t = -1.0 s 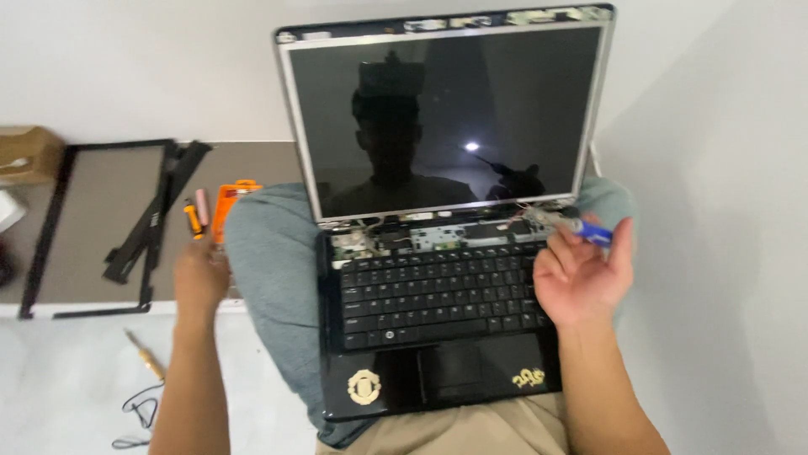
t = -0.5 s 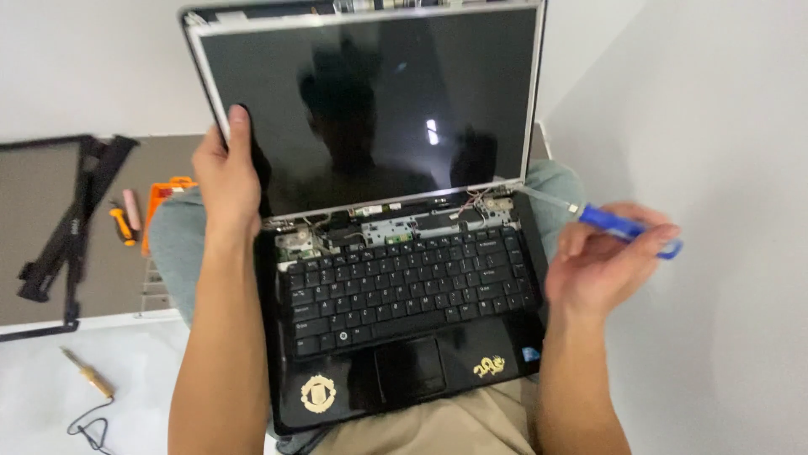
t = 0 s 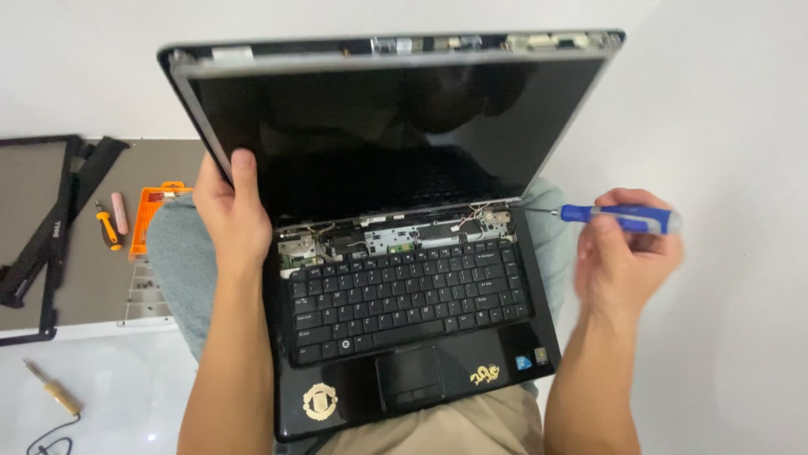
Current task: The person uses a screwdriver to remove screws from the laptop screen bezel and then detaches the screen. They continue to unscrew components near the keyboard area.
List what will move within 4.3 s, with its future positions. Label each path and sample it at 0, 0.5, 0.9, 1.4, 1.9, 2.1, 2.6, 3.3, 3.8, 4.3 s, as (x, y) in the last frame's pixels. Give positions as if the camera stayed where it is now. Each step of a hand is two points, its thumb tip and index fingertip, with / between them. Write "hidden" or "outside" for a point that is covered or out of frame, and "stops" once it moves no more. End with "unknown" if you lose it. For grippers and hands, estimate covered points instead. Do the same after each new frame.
blue-handled screwdriver: (600, 216) (567, 215) (559, 225) (534, 230) (498, 205) (475, 201) (476, 203) (488, 207) (489, 212) (489, 217)
left hand: (239, 153)/(249, 157) (237, 151)/(249, 134) (228, 155)/(256, 150) (231, 157)/(256, 152) (236, 157)/(258, 154) (236, 153)/(259, 152) (240, 153)/(259, 162) (239, 149)/(260, 154) (240, 154)/(261, 152) (238, 162)/(253, 168)
right hand: (604, 212)/(618, 200) (611, 208)/(602, 186) (589, 213)/(583, 202) (548, 218)/(538, 208) (469, 209)/(488, 173) (455, 212)/(477, 187) (462, 220)/(475, 190) (485, 218)/(481, 179) (472, 207)/(481, 243) (489, 194)/(474, 234)

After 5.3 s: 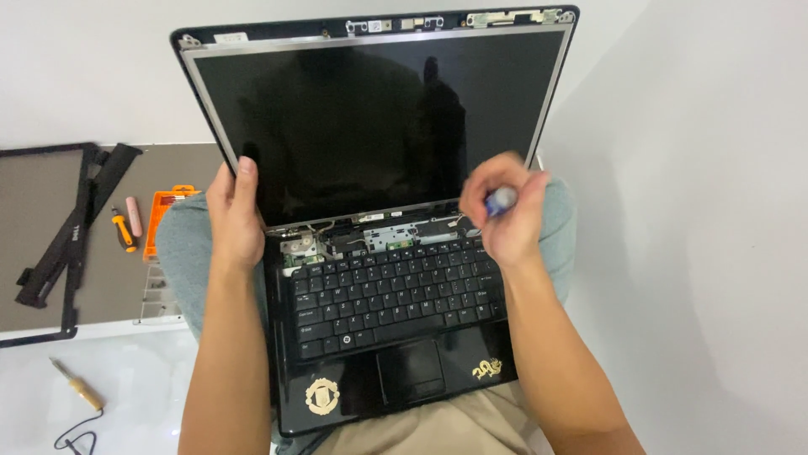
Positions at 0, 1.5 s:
left hand: (246, 158)/(260, 153) (518, 201)/(518, 187)
right hand: (528, 168)/(475, 188) (483, 220)/(478, 200)

